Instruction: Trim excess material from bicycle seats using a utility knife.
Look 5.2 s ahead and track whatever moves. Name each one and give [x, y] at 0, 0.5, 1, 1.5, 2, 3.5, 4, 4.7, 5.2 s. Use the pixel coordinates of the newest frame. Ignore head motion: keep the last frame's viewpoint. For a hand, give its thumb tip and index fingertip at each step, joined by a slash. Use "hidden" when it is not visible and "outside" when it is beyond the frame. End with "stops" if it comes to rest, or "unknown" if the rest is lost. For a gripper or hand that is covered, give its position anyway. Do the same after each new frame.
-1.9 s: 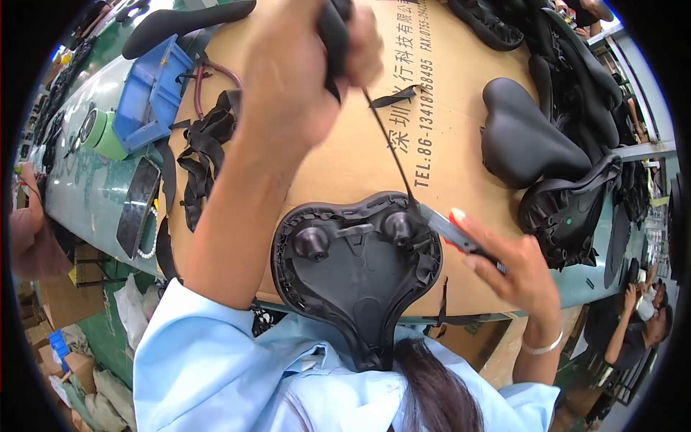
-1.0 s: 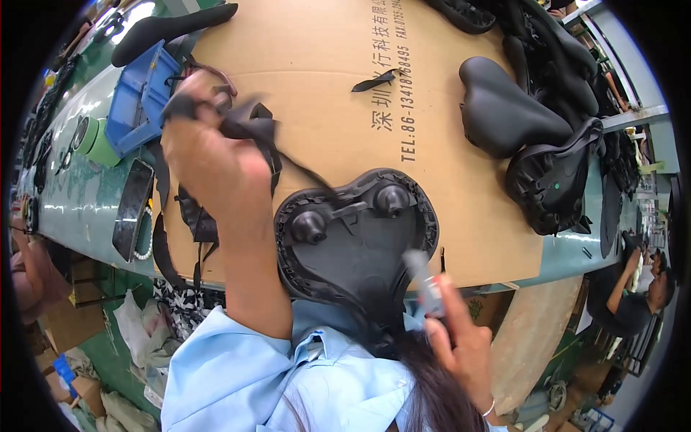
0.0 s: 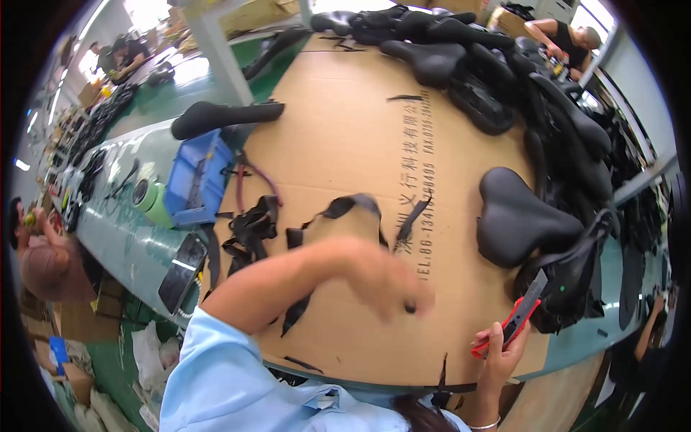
red utility knife: [516, 319] [516, 341] [486, 323] [458, 306] [446, 335] [461, 352] [429, 377] [424, 302] [425, 327]
black bicycle seat with green sticker: [518, 221] [532, 224] [402, 272] [383, 267] [379, 271] [373, 299] [364, 306] [319, 300] [323, 306]
black strip of seat cover trim: [340, 208] [293, 277] stops
left hand: [387, 310]/[422, 305] [490, 210]/[509, 184] [390, 243]/[377, 237] [412, 277]/[403, 279] [416, 291]/[406, 291] [416, 300]/[408, 294] [419, 281]/[408, 283] [384, 316]/[367, 310] [378, 320]/[365, 330]
right hand: [498, 323]/[517, 304] [497, 344]/[514, 329] [462, 337]/[482, 316] [453, 321]/[468, 286] [459, 352]/[455, 315] [469, 359]/[476, 321] [430, 409]/[426, 365] [415, 322]/[425, 298] [444, 350]/[421, 316]

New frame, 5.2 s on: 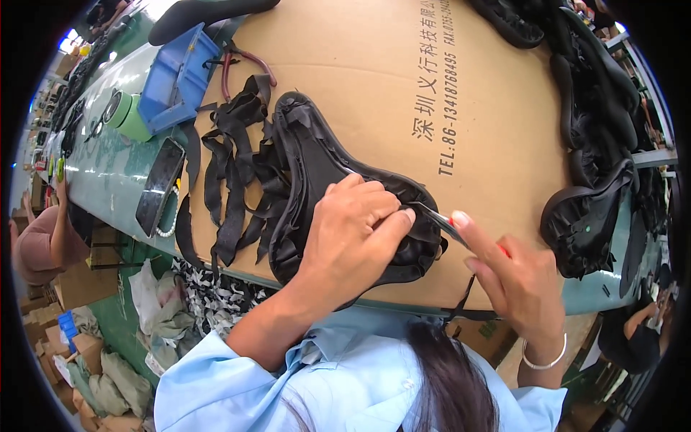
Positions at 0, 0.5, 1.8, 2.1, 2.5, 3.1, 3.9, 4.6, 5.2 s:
red utility knife: [459, 232] [484, 254] [453, 227] [455, 244] [450, 263] [473, 207] [490, 280] [518, 230] [512, 241]
black bicycle seat with green sticker: [329, 200] [348, 205] [359, 198] [362, 208] [356, 185] [379, 264] outside stops
black strip of seat cover trim: hidden hidden [445, 85] [429, 160] [422, 136] [391, 145] [262, 83] [291, 83] [312, 84]
left hand: [403, 217]/[385, 229] [405, 238]/[376, 248] [440, 21]/[432, 54] [410, 150]/[404, 141] [406, 118]/[398, 117] [382, 117]/[396, 158] [372, 155]/[368, 122] outside outside
right hand: [477, 265]/[458, 215] [481, 283]/[488, 234] [443, 260]/[463, 210] [459, 272]/[463, 223] [445, 284]/[453, 238] [493, 232]/[476, 185] [442, 305]/[494, 259] [504, 233]/[515, 219] [492, 240]/[504, 226]

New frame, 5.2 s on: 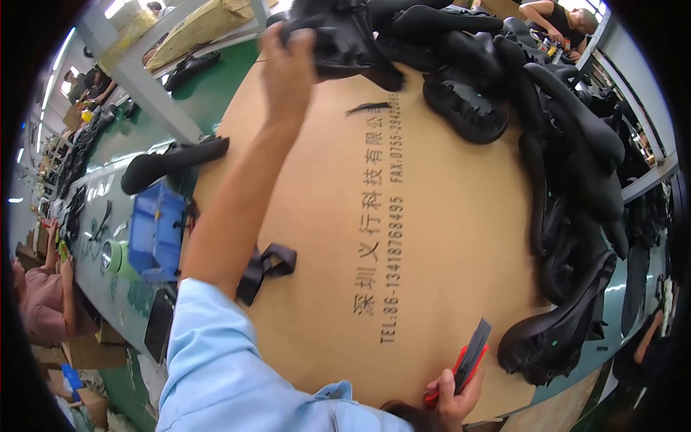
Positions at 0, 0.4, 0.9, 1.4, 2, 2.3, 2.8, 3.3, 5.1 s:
red utility knife: [466, 365] [467, 354] [435, 388] [427, 402] outside [454, 431] [412, 422] [433, 414] [394, 389]
black bicycle seat: [343, 45] [350, 342] [354, 345] [349, 348] [346, 376] [360, 363] [363, 353] [342, 360] [299, 388]
left hand: [303, 42]/[300, 33] [266, 315]/[272, 300] [388, 371]/[375, 370] [377, 384]/[365, 383] [356, 381]/[353, 375] [365, 412]/[367, 405] [364, 384]/[364, 380] [390, 367]/[387, 359] [292, 378]/[296, 391]
right hand: [444, 369]/[461, 350] [446, 366]/[462, 344] [430, 398]/[452, 372] [428, 413]/[432, 389] outside/[431, 426] outside/[467, 420] outside/[400, 418] [438, 420]/[454, 382] [419, 412]/[397, 393]

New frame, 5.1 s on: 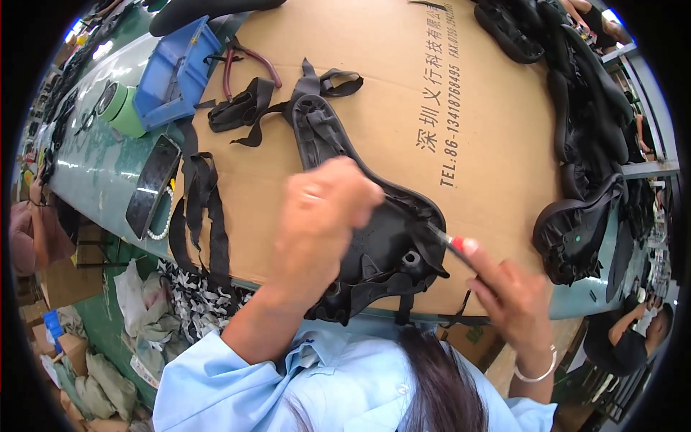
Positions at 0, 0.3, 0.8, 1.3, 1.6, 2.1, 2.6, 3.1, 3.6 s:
red utility knife: [456, 246] [469, 248] [462, 225] [471, 222] [453, 251] [471, 223] [486, 244] [455, 281] [483, 201]
black bicycle seat: [362, 221] [369, 209] [370, 209] [361, 205] [416, 189] [370, 178] [379, 173] [389, 168] [384, 246]
black strip of seat cover trim: hidden hidden hidden hidden [452, 126] [428, 176] [440, 180] [397, 115] [412, 194]
left hand: [368, 192]/[362, 221] [418, 204]/[397, 203] [405, 197]/[376, 205] [432, 166]/[422, 162] [476, 74]/[468, 107] [417, 172]/[413, 160] [444, 174]/[416, 171] [405, 72]/[388, 106] [441, 154]/[407, 186]
right hand: [474, 285]/[468, 242] [471, 277]/[482, 239] [481, 262]/[478, 217] [467, 252]/[481, 208] [440, 281]/[462, 236] [474, 251]/[476, 207] [483, 265]/[494, 226] [450, 299]/[476, 261] [491, 225]/[484, 183]

